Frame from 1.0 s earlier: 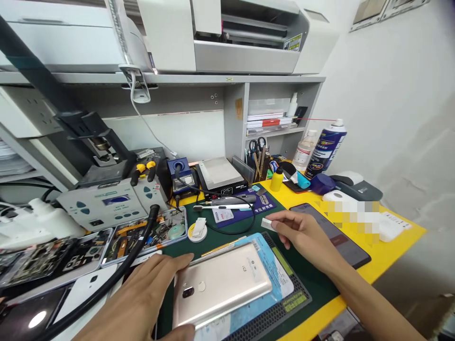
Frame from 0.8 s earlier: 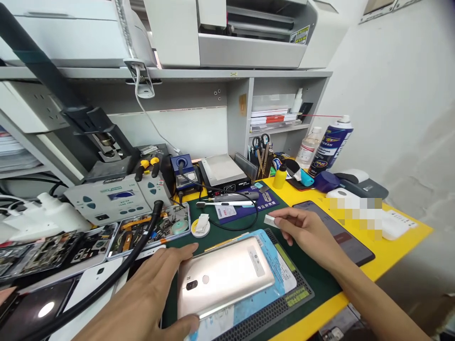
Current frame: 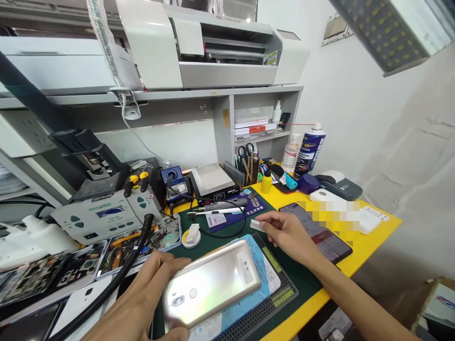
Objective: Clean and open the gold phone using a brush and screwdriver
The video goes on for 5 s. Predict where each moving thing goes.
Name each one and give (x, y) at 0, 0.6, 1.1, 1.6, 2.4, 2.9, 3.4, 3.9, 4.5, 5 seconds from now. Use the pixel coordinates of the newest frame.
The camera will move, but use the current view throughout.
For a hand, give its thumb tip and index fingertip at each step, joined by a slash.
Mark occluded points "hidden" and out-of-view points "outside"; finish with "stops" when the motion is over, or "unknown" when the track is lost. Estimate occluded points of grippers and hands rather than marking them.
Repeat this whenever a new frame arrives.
gold phone: (212, 284) (214, 284) (216, 283) (215, 289) (203, 291) stops
small razor blade: (257, 225) (256, 224) (255, 224) (202, 254) (188, 275) (188, 274) (188, 271) (189, 265) (190, 261) (191, 259)
left hand: (168, 312)/(186, 265) (172, 335)/(180, 249) (182, 333)/(183, 247) (191, 333)/(185, 255) (181, 335)/(192, 261) (164, 311)/(184, 274) (167, 276)/(173, 294) (152, 271)/(174, 257) (180, 317)/(181, 262) (166, 274)/(159, 296)
right hand: (260, 222)/(255, 224) (257, 222)/(255, 222) (255, 222)/(254, 220) (205, 253)/(203, 255) (192, 267)/(188, 280) (189, 264)/(188, 278) (187, 262)/(187, 272) (184, 258)/(191, 263) (184, 253)/(193, 259) (188, 253)/(192, 258)

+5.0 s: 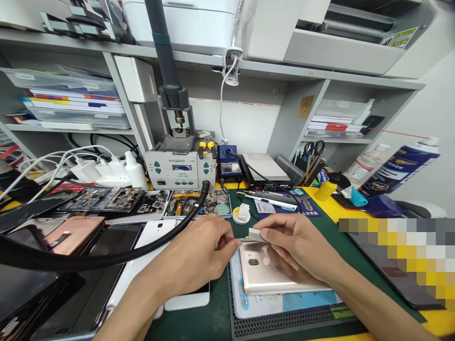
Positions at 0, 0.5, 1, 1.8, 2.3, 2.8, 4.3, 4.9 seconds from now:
gold phone: (279, 270) (286, 267) (280, 269) (278, 266) (278, 266) (278, 266) (286, 248) (286, 248)
small razor blade: (256, 235) (306, 197) (326, 216) (315, 209) hidden hidden hidden hidden
left hand: (236, 239)/(228, 254) (249, 285)/(246, 245) (250, 249)/(244, 247) (239, 221)/(234, 224) (227, 217)/(226, 210) (240, 227)/(229, 226) (235, 256)/(254, 224) (237, 256)/(253, 221)
right hand: (257, 228)/(255, 235) (311, 196)/(302, 194) (328, 211)/(326, 210) (316, 206)/(316, 204) (308, 212)/(308, 209) (314, 206)/(312, 205) (336, 254)/(312, 227) (338, 222)/(307, 228)

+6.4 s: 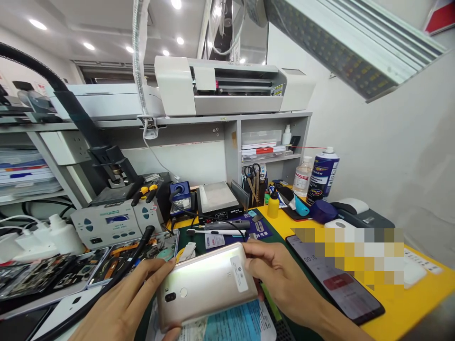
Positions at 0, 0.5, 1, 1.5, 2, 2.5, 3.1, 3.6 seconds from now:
gold phone: (207, 285) (208, 284) (208, 284) (185, 250) (115, 256) (102, 257) (85, 265) (127, 253)
right hand: (246, 264)/(226, 275) (251, 268)/(231, 279) (245, 240)/(250, 283) (222, 254)/(210, 245) (220, 254)/(225, 268) (214, 217)/(223, 244) (120, 315)/outside (234, 215)/(241, 229)

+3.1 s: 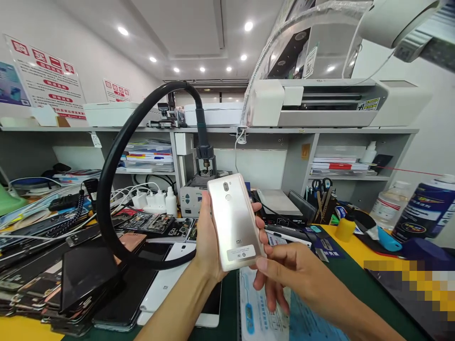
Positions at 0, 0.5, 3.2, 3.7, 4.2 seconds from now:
gold phone: (234, 221) (237, 224) (252, 239) stops
yellow squeeze bottle with needle tip: (345, 228) hidden hidden hidden (371, 297)
left hand: (211, 192)/(262, 203) (224, 199)/(245, 198) (236, 212)/(267, 220) (235, 212)/(267, 220) (238, 215)/(267, 222)
right hand: (258, 260)/(260, 291) (329, 221)/(331, 237) unknown

